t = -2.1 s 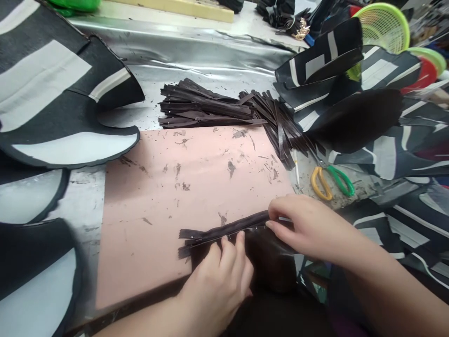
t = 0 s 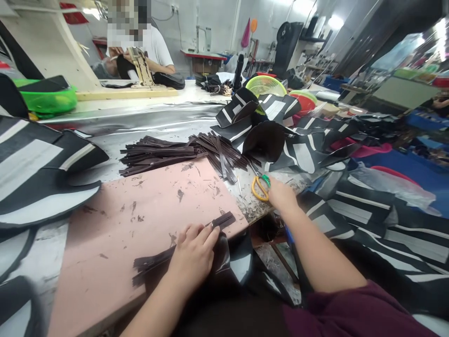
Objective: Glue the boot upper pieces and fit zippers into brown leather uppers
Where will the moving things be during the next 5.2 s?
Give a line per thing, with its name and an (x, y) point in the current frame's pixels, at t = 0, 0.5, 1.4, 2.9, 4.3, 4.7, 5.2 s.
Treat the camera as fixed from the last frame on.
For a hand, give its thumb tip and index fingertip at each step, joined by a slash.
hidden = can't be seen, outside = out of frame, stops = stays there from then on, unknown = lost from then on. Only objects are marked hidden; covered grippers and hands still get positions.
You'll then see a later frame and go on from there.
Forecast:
brown leather boot upper: (219, 260) (215, 263) (212, 271) (220, 255) (213, 263) (214, 269) (217, 269)
dark brown zipper: (172, 253) (169, 257) (170, 258) (166, 254) (163, 263) (159, 265) (164, 264)
yellow and green scissors: (260, 183) (271, 199) (245, 263) (276, 188) stops
small brown zipper end piece: (227, 219) (226, 221) (225, 219) (249, 212) hidden (249, 204) (249, 204)
left hand: (205, 244)/(218, 229) (206, 245)/(217, 231) (202, 245)/(214, 232) (200, 240)/(215, 229) (205, 241)/(204, 222) (211, 234)/(215, 230) (207, 232)/(214, 235)
right hand: (270, 186)/(270, 178) (267, 202)/(272, 187) (223, 257)/(229, 258) (254, 211)/(249, 210) (215, 197)/(219, 199) (218, 224)/(220, 224) (218, 221)/(217, 231)

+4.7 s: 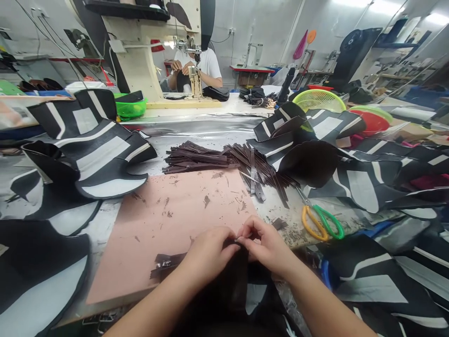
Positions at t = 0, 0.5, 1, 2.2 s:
brown leather boot upper: (228, 286) (231, 287) (218, 287) (185, 224)
dark brown zipper: (179, 260) (183, 261) (143, 286) hidden
left hand: (231, 246)/(236, 244) (227, 243)/(234, 248) (214, 265)/(227, 236) (148, 286)/(155, 294)
right hand: (240, 239)/(243, 240) (241, 236)/(238, 246) (286, 268)/(301, 282) (221, 248)/(217, 240)

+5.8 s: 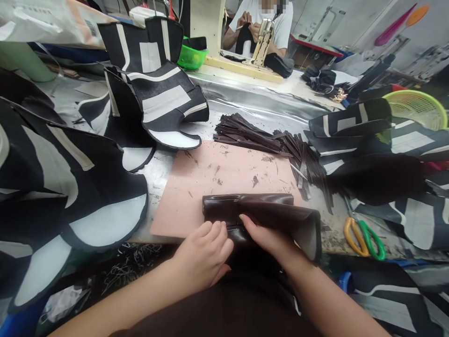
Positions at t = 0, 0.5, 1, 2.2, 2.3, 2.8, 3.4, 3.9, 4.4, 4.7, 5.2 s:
brown leather boot upper: (256, 220) (256, 212) (253, 210) (249, 203) (250, 202) (248, 200) (243, 202) (257, 208) (255, 203) stops
dark brown zipper: (233, 227) (248, 226) (253, 224) (223, 228) (223, 226) (223, 225) (221, 223) (244, 222) (240, 227) stops
thin white marking pen: (299, 173) (299, 173) (299, 173) (299, 173) (299, 173) (299, 173) (301, 168) (398, 162) (269, 221) stops
left hand: (228, 267)/(225, 243) (236, 274)/(240, 240) (251, 268)/(256, 231) (276, 257)/(271, 225) (276, 257)/(271, 226) (275, 253)/(272, 226) (275, 252)/(270, 226) (233, 245)/(248, 235) (233, 248)/(244, 235) stops

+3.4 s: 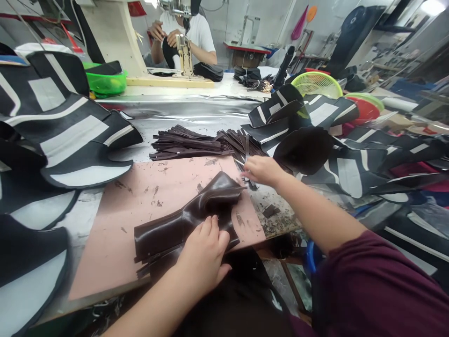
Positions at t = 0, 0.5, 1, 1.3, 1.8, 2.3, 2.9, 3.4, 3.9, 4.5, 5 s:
dark brown zipper: (165, 257) (183, 249) (181, 255) stops
thin white marking pen: (242, 167) (290, 147) (207, 239) (207, 242) (208, 241) (208, 242) (209, 241) (212, 238) stops
left hand: (229, 264)/(220, 238) (173, 281)/(187, 262) stops
right hand: (240, 174)/(243, 171) (264, 151)/(268, 153) (185, 243)/(187, 253) (184, 247)/(186, 255) (186, 247)/(187, 255) (185, 248)/(189, 257) (186, 247)/(187, 254) (192, 241)/(193, 249) stops

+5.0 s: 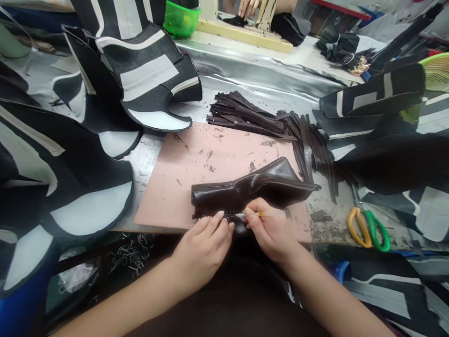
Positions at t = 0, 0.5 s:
thin white marking pen: (261, 213) (326, 232)
right hand: (249, 210)/(247, 219) (296, 212)/(286, 223)

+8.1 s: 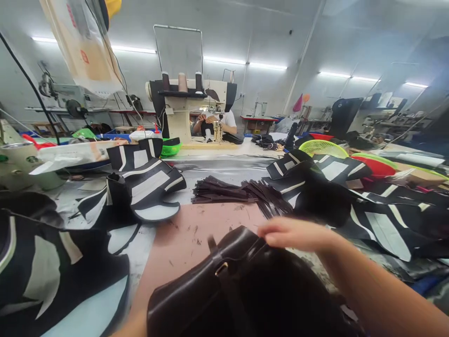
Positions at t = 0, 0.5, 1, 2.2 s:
brown leather boot upper: (235, 286) (253, 167) (231, 157) (231, 157)
right hand: (253, 237)/(259, 245) (267, 147)/(267, 151) (224, 192)/(223, 188) (239, 230)/(227, 225)

